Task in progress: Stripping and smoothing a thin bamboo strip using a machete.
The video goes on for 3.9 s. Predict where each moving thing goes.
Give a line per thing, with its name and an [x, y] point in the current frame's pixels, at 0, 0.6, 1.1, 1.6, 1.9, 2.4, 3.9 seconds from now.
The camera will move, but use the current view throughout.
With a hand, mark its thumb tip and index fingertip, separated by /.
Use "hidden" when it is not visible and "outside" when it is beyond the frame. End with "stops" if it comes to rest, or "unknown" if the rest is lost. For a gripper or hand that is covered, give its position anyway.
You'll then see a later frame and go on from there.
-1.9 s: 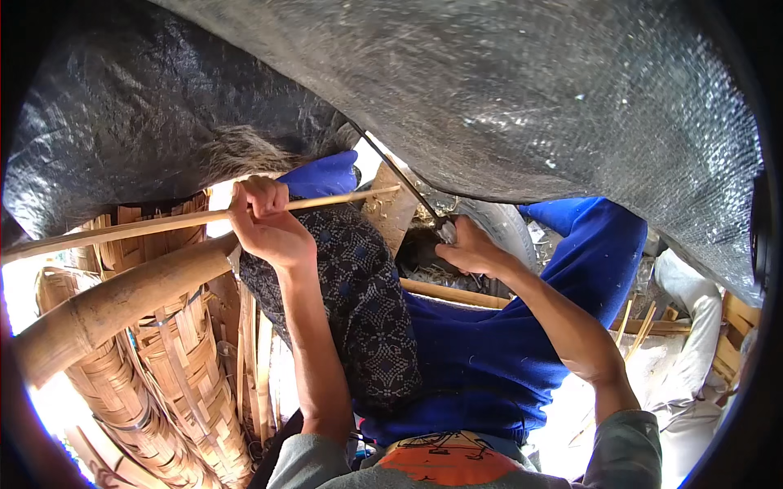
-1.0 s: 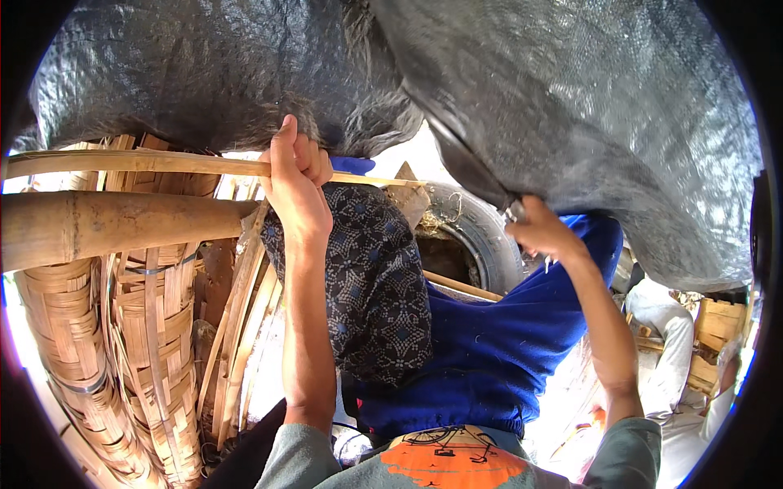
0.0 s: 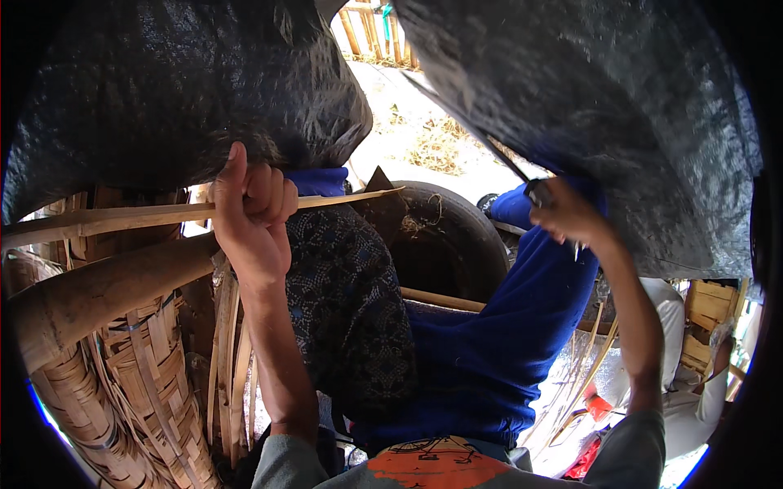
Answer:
thin bamboo strip: [190, 211] [172, 278] [226, 302] [232, 279] [229, 320] [164, 250] [333, 379]
machete with metal handle: [495, 150] [451, 198] [422, 220] [412, 246] [418, 248] [441, 213] [389, 159]
dark gray tarp sheet: [599, 116] [564, 111] stops
left hand: [220, 150]/[238, 216] [231, 207]/[254, 264] [117, 317]/[161, 341] [110, 289]/[163, 326] [123, 354]/[177, 376] [164, 207]/[223, 251] outside/[359, 445]
right hand: [532, 215]/[534, 195] [500, 281]/[502, 270] [469, 300]/[477, 282] [450, 305]/[455, 296] [458, 306]/[462, 294] [476, 285]/[485, 276] [369, 231]/[380, 233]

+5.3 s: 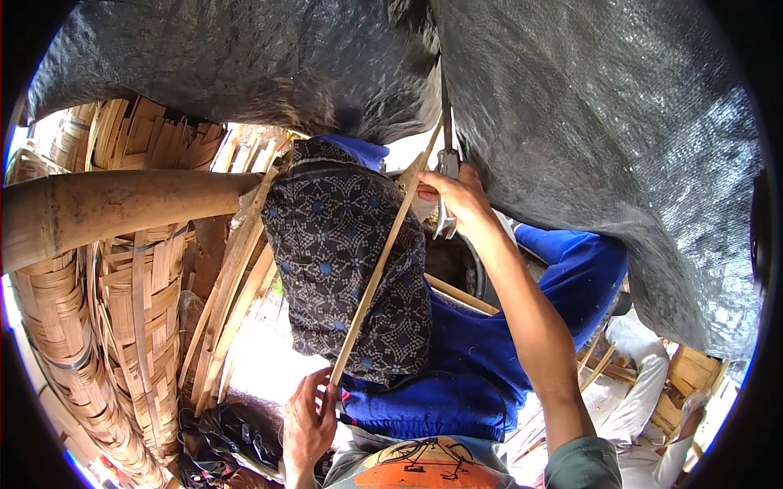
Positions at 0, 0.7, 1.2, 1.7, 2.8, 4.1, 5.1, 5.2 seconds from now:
thin bamboo strip: [365, 306] [341, 307] [354, 305] [343, 303] [362, 325] [346, 295] [349, 303] [350, 306]
machete with metal handle: [448, 132] [421, 163] [413, 204] [393, 278] [397, 235] [374, 246] [368, 244] [368, 248]
left hand: [337, 390]/[328, 371] [343, 255]/[342, 243] [353, 314]/[355, 338] [336, 312]/[340, 341] [352, 339]/[355, 363] [349, 281]/[339, 299] [349, 293]/[342, 314] [349, 293]/[342, 314]
right hand: [421, 172]/[425, 173] [384, 216]/[393, 216] [408, 284]/[427, 292] [462, 357]/[469, 321] [455, 294]/[477, 300] [429, 296]/[448, 288] [431, 284]/[416, 267] [428, 292]/[421, 273]

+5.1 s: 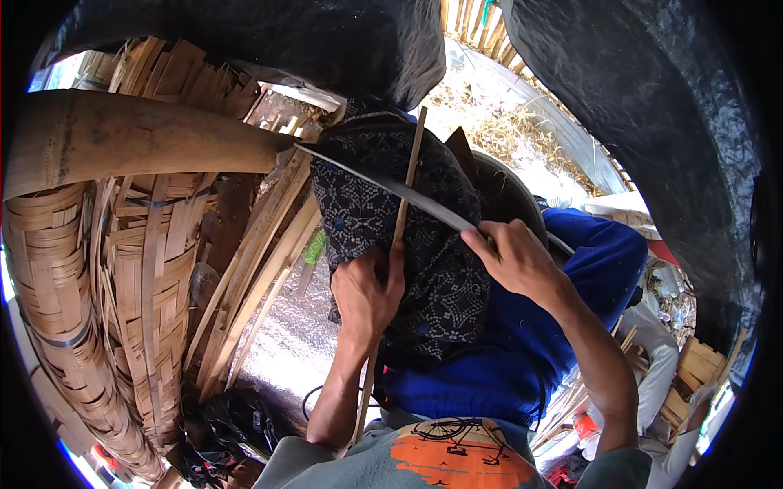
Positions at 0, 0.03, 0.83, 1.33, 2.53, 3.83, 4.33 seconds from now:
thin bamboo strip: [394, 259] [394, 262] [387, 257] [388, 290] [385, 266] [390, 272] [397, 260]
machete with metal handle: [414, 197] [413, 202] [409, 186] [399, 159] [409, 163] [419, 131] [420, 201]
left hand: [395, 246]/[384, 272] [395, 247]/[385, 273] [389, 247]/[379, 275] [386, 294]/[375, 331] [387, 259]/[376, 285] [390, 267]/[391, 311] [400, 245]/[397, 285]
right hand: [477, 240]/[464, 219] [475, 248]/[469, 226] [458, 238]/[462, 220] [449, 214]/[467, 205] [461, 214]/[446, 191] [480, 196]/[462, 169] [476, 254]/[491, 256]

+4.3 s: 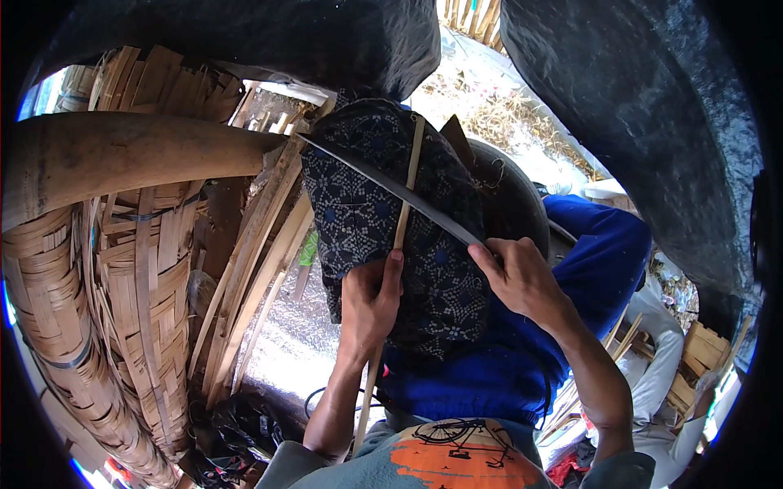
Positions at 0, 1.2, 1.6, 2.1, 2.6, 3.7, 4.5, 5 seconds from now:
thin bamboo strip: [394, 267] [388, 254] [402, 279] [373, 261] [367, 265] [405, 249] [403, 258] [393, 253]
machete with metal handle: [416, 202] [409, 192] [399, 143] [398, 192] [377, 196] [426, 196] [417, 108] [408, 204]
left hand: [396, 251]/[395, 292] [392, 233]/[389, 262] [402, 268]/[399, 299] [370, 231]/[376, 273] [364, 243]/[370, 271] [408, 240]/[395, 255] [407, 255]/[395, 275] [394, 240]/[395, 273]
right hand: [476, 256]/[492, 257] [466, 247]/[482, 242] [453, 199]/[475, 195] [462, 243]/[467, 233] [441, 236]/[470, 243] [487, 256]/[492, 250] [448, 148]/[473, 162] [472, 246]/[491, 258]

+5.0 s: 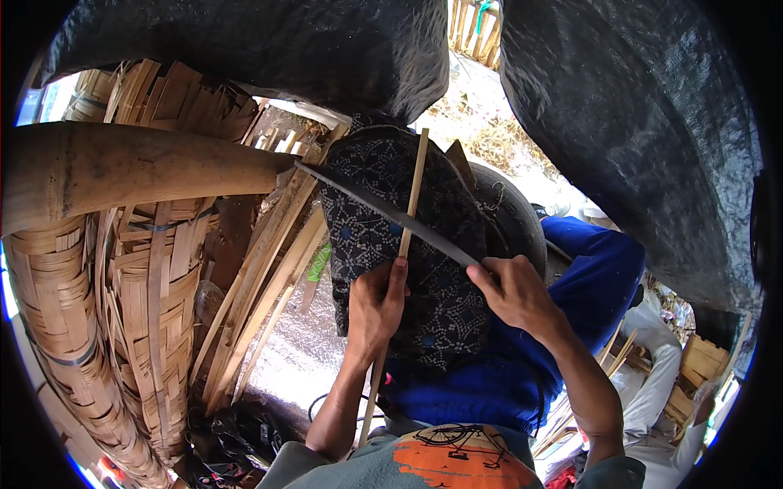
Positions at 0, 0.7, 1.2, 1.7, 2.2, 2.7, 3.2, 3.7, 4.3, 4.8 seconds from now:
thin bamboo strip: [399, 271] [394, 279] [390, 281] [397, 278] [402, 271] [402, 277] [373, 288] [406, 288] [460, 299] [482, 281]
machete with metal handle: [414, 226] [398, 159] [421, 238] [434, 142] [505, 177] [454, 200] [594, 220] [587, 217] [624, 232] [596, 216]
left hand: [400, 260]/[399, 290] [395, 269]/[395, 296] [394, 267]/[391, 298] [402, 264]/[399, 289] [408, 259]/[403, 281] [407, 267]/[399, 300] [375, 280]/[375, 320] [413, 281]/[404, 322] [466, 311]/[443, 352] [487, 303]/[470, 328]
right hand: [472, 266]/[489, 277] [453, 213]/[440, 189] [471, 280]/[491, 284] [469, 207]/[492, 206] [538, 243]/[527, 301] [500, 278]/[495, 308] [615, 287]/[570, 329] [616, 296]/[567, 335] [637, 314]/[583, 348] [622, 297]/[570, 341]

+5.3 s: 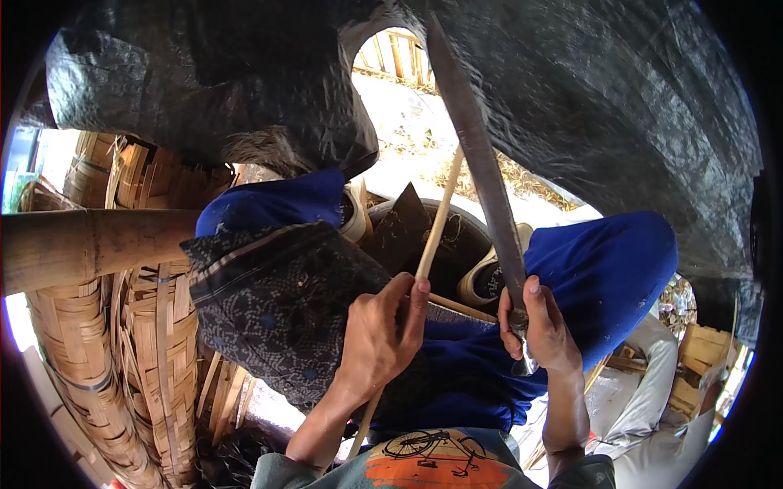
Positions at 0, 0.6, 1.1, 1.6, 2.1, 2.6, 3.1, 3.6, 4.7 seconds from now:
thin bamboo strip: [421, 279] [461, 283] [454, 288] [372, 271] [335, 301] [361, 305] [367, 275] [347, 284] [359, 297]
machete with metal handle: [489, 189] [520, 196] [558, 209] [464, 204] [444, 193] [477, 229] [432, 244] [369, 260] [374, 172]
left hand: [421, 281]/[413, 305] [462, 286]/[448, 305] [458, 290]/[445, 308] [378, 276]/[374, 314] [334, 317]/[336, 353] [361, 304]/[361, 336] [367, 265]/[366, 299] [342, 270]/[352, 295] [355, 292]/[367, 314]
right hand: [538, 273]/[509, 326] [563, 267]/[526, 317] [592, 293]/[547, 338] [518, 277]/[505, 331] [507, 291]/[493, 337] [528, 309]/[511, 348] [476, 301]/[491, 320] [426, 288]/[453, 299] [426, 213]/[424, 204]

